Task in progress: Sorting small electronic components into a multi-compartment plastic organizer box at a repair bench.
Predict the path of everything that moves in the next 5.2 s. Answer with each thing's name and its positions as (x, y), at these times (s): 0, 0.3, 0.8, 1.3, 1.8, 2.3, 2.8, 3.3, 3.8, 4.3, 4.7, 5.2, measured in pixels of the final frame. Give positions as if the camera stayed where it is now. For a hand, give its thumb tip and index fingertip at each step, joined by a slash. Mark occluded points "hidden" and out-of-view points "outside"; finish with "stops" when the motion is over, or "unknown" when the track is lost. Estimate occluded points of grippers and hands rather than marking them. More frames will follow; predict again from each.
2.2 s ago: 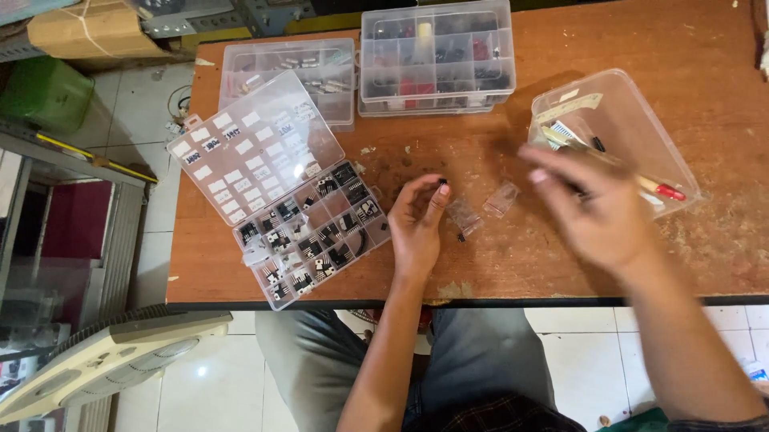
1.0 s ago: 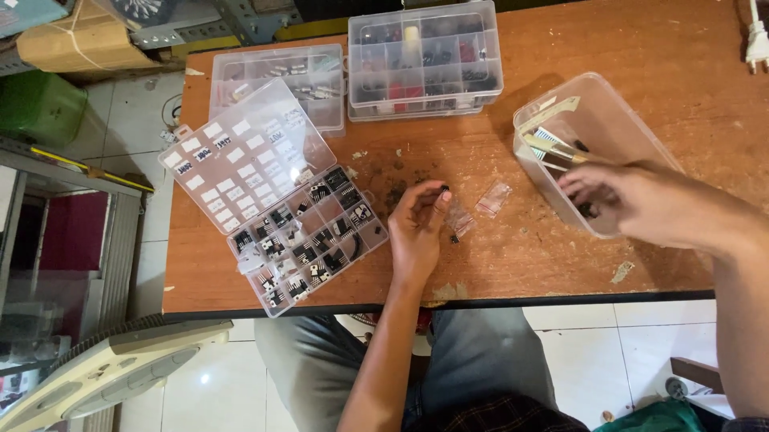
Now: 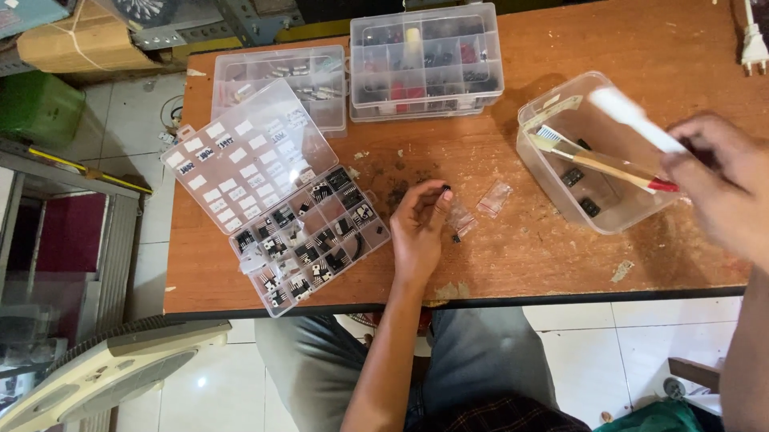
white toothbrush with pale blue bristles: (649, 130) (521, 214) (469, 225) (480, 195) (486, 186) (500, 176) (496, 177) (489, 180) (490, 184) (501, 181) (500, 176) (499, 173)
small black electronic component: (446, 187) (446, 188) (441, 196) (458, 204) (466, 208) (469, 205) (470, 206) (466, 210) (467, 209) (474, 201) stops
small clear plastic bag: (461, 218) (461, 218) hidden hidden hidden hidden hidden hidden hidden (459, 203) stops
left hand: (447, 198)/(444, 182) (448, 193)/(444, 183) (444, 201)/(440, 190) (457, 208)/(454, 199) (466, 213)/(465, 201) (466, 208)/(467, 198) (450, 204)/(454, 186) (442, 208)/(447, 188) (440, 197)/(454, 186) (469, 215)/(459, 186) (464, 210)/(456, 183) (472, 216)/(462, 187)
right hand: (669, 155)/(660, 152) (506, 239)/(526, 244) (478, 224)/(498, 227) (458, 213)/(494, 220) (473, 231)/(502, 218) (473, 212)/(508, 211) (477, 207)/(510, 211) (468, 208)/(503, 215) (467, 205)/(503, 213) (477, 202)/(514, 213) stops

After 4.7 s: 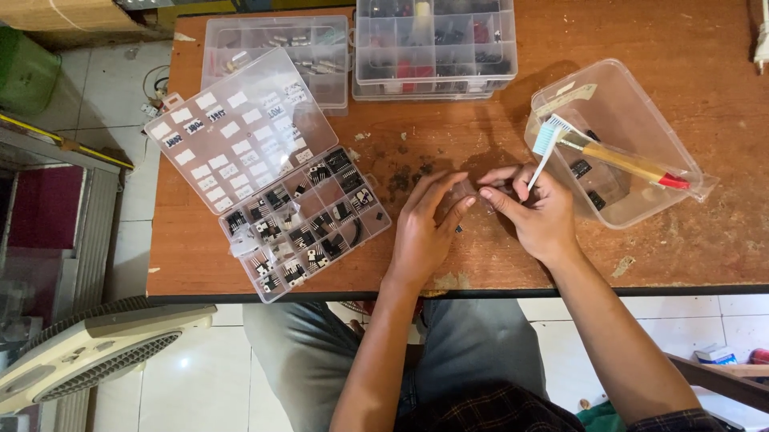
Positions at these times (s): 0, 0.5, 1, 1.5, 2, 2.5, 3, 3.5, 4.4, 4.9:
white toothbrush with pale blue bristles: (542, 161) (546, 158) (548, 160) (541, 161) (542, 170) (520, 196) (514, 191) (522, 188) (531, 182) (529, 188)
small clear plastic bag: (463, 192) (460, 196) (460, 196) (462, 196) (470, 192) (469, 196) (472, 197) (473, 192) (472, 198) (469, 207)
left hand: (471, 199)/(464, 171) (479, 205)/(470, 175) (477, 208)/(468, 175) (477, 209)/(468, 179) (475, 210)/(473, 175) (449, 201)/(470, 183) (457, 198)/(469, 184) (455, 204)/(465, 188) (465, 199)/(469, 193) (461, 198)/(464, 195)
right hand: (485, 189)/(523, 202) (486, 191)/(525, 203) (487, 193)/(527, 204) (479, 206)/(520, 207) (486, 197)/(523, 207) (471, 195)/(507, 222) (474, 200)/(506, 219) (481, 192)/(514, 215) (476, 196)/(514, 213) (479, 203)/(519, 217)

